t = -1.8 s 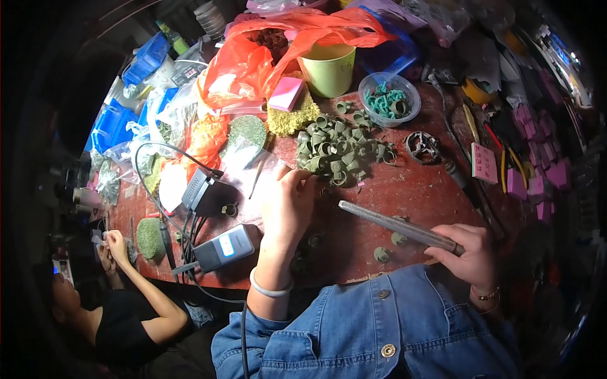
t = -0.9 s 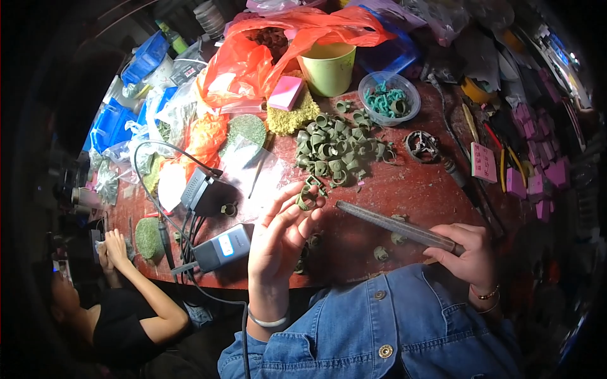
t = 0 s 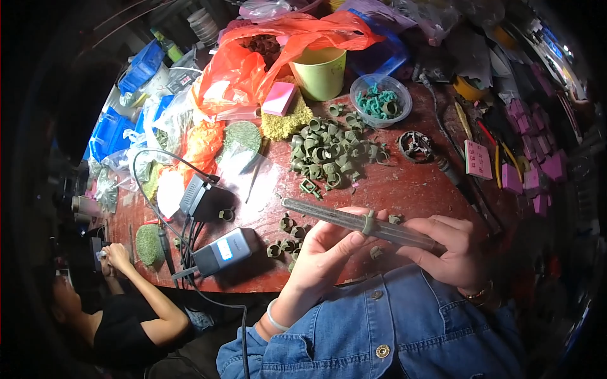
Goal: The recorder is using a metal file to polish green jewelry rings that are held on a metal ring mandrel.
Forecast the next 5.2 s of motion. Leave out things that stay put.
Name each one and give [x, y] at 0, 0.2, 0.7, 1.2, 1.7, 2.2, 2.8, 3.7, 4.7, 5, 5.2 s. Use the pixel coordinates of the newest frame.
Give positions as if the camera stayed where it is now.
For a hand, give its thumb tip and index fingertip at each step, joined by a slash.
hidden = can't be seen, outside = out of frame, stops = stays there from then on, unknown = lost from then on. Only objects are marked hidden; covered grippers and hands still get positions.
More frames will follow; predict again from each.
metal ring mandrel: [364, 225] [365, 227] [362, 227] [365, 224] [358, 230] [362, 234] [437, 232] [425, 222] [400, 228] [371, 233] [370, 230]
green wax ring: [369, 224] [370, 225] [370, 225] [375, 230] [366, 228] [373, 234] [366, 224] [383, 239] stops
green wax ring: hidden hidden hidden hidden hidden hidden hidden [343, 192] [382, 222] [403, 240] [400, 238]
left hand: [356, 235]/[365, 210] [361, 238]/[367, 214] [362, 240]/[366, 217] [370, 247]/[369, 222] [365, 246]/[364, 218] [371, 253]/[368, 226] [365, 234]/[360, 217] [353, 213]/[344, 207] [372, 234]/[359, 196] [394, 253]/[386, 215] [393, 253]/[385, 214]
right hand: [403, 253]/[408, 227] [402, 254]/[408, 227] [398, 253]/[404, 225] [398, 259]/[401, 235] [396, 254]/[401, 227] [399, 259]/[403, 236] [459, 256]/[464, 239] [450, 246]/[452, 230] [430, 251]/[435, 230] [411, 253]/[418, 232] [408, 251]/[415, 231]

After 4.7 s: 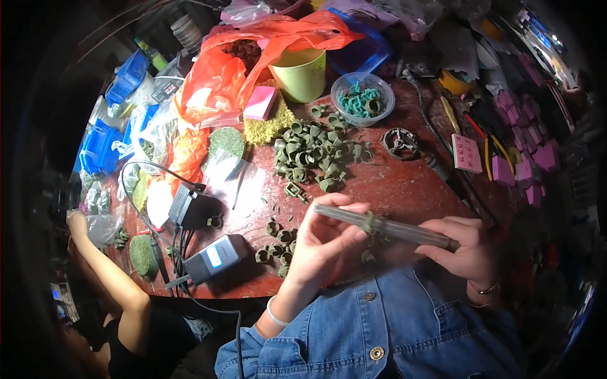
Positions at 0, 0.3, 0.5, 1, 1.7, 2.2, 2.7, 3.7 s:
metal ring mandrel: [388, 227] [358, 234] [357, 231] [352, 232] [434, 213] [425, 209] [420, 205] [418, 209]
green wax ring: [369, 223] [391, 239] [388, 238] [383, 239] [328, 205] [332, 209] [335, 211] [369, 238]
left hand: [359, 235]/[344, 197] [382, 253]/[373, 215] [382, 253]/[372, 214] [379, 252]/[372, 217] [311, 219]/[320, 188] [321, 225]/[325, 188] [317, 218]/[337, 192] [359, 242]/[364, 224]
right hand: [420, 250]/[424, 228] [401, 252]/[406, 231] [398, 251]/[403, 230] [396, 253]/[398, 222] [458, 241]/[462, 225] [449, 235]/[453, 220] [443, 229]/[448, 214] [377, 254]/[370, 229]

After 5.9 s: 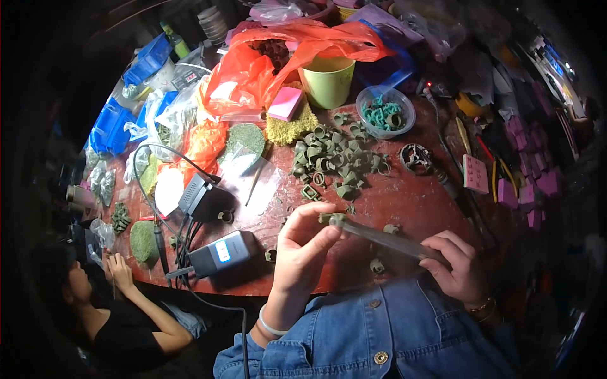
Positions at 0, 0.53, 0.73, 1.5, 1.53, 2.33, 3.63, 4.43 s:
metal ring mandrel: [384, 238] [360, 242] [359, 241] [385, 236] [386, 236] [392, 231] [393, 263] [367, 244]
green wax ring: [334, 220] [374, 247] [373, 246] [282, 242] [282, 243] hidden hidden hidden
green wax ring: hidden hidden hidden hidden hidden [293, 178] [341, 258] [371, 243]
left hand: [331, 231]/[325, 206] [376, 263]/[373, 235] [374, 262]/[373, 233] [288, 247]/[274, 233] [290, 251]/[275, 237] [291, 190]/[291, 181] [331, 264]/[342, 246] [374, 257]/[368, 232]
right hand: [421, 263]/[426, 245] [396, 266]/[399, 246] [394, 266]/[398, 247] [415, 260]/[415, 245] [415, 259]/[415, 245] [418, 251]/[419, 239] [424, 277]/[423, 263] [400, 266]/[401, 247]

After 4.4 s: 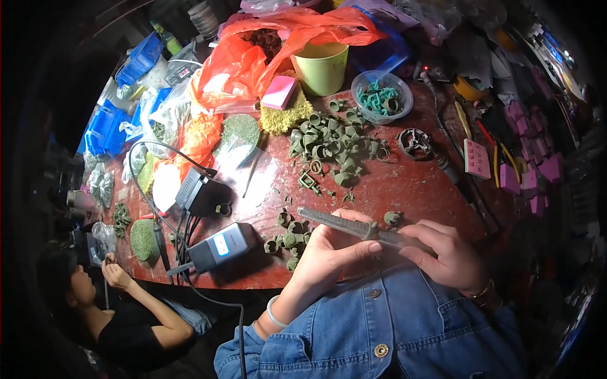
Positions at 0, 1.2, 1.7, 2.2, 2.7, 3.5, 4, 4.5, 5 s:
metal ring mandrel: [368, 232] [360, 230] [360, 232] [421, 225] [413, 224] [408, 223] [374, 245] stops
green wax ring: [372, 231] [359, 227] [366, 232] [294, 201] [296, 211] hidden hidden hidden hidden
green wax ring: hidden hidden hidden hidden hidden [347, 188] [370, 243] [365, 242] [361, 243]
left hand: [375, 246]/[368, 220] [350, 242]/[354, 214] [360, 249]/[363, 222] [307, 211]/[291, 190] [308, 229]/[305, 210] [345, 203]/[340, 189] [367, 259]/[359, 230] [363, 258]/[354, 228] [358, 259]/[348, 227]
right hand: [402, 254]/[403, 234] [405, 266]/[387, 236] [407, 267]/[389, 238] [458, 256]/[445, 231] [450, 254]/[436, 231] [452, 252]/[435, 231] [425, 273]/[403, 249] [411, 279]/[396, 255] [422, 284]/[400, 257]

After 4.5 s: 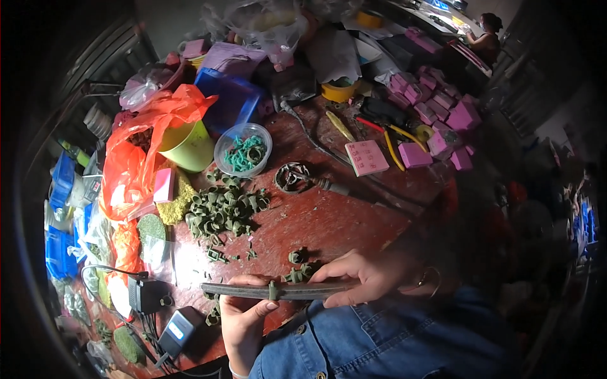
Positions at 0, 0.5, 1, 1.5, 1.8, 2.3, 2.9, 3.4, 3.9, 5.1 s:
metal ring mandrel: [281, 292] [278, 294] [287, 277] [282, 278] [282, 285] [289, 280] [307, 261] [309, 255] [306, 255] [284, 273]
green wax ring: [273, 291] [269, 293] [279, 277] [270, 278] [280, 286] [252, 280] [208, 292] hidden hidden hidden
left hand: [277, 304]/[258, 283] [271, 308]/[253, 284] [280, 292]/[265, 262] [269, 291]/[256, 262] [280, 302]/[266, 279] [254, 295]/[240, 276] [216, 286]/[209, 281] [217, 245]/[213, 229] [220, 239]/[210, 223] [282, 289]/[276, 264]
right hand: [330, 306]/[310, 289] [337, 310]/[310, 291] [336, 293]/[316, 274] [333, 294]/[312, 275] [338, 298]/[316, 281] [347, 291]/[324, 277] [359, 272]/[341, 259] [359, 267]/[341, 254] [355, 267]/[338, 254] [335, 287]/[316, 269]

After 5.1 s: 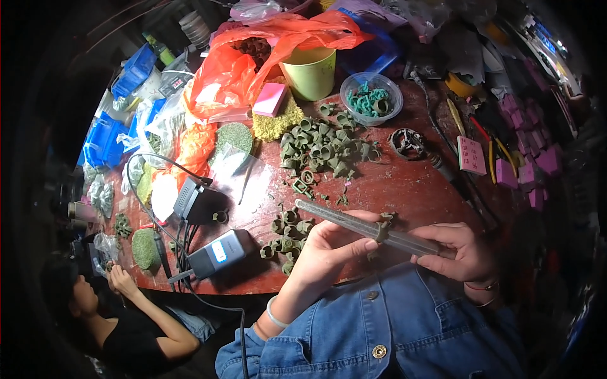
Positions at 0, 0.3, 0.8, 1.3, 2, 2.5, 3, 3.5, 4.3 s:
metal ring mandrel: [376, 230] [374, 231] [373, 228] [379, 232] [427, 221] [416, 209] [411, 214] [414, 213] [418, 219]
green wax ring: [382, 232] [379, 231] [375, 227] [386, 234] [362, 213] hidden hidden hidden hidden
green wax ring: hidden hidden hidden hidden hidden hidden hidden [354, 172] [357, 189]
left hand: [370, 245]/[374, 218] [368, 244]/[371, 216] [365, 241]/[367, 212] [375, 245]/[377, 216] [364, 222]/[360, 204] [350, 185]/[339, 166] [350, 188]/[344, 180] [353, 189]/[355, 177] [360, 202]/[352, 177]
right hand: [418, 262]/[409, 237] [416, 261]/[406, 236] [411, 259]/[401, 234] [424, 264]/[410, 242] [463, 251]/[452, 234] [454, 244]/[442, 227] [448, 246]/[434, 229] [451, 244]/[438, 232] [459, 249]/[445, 232]

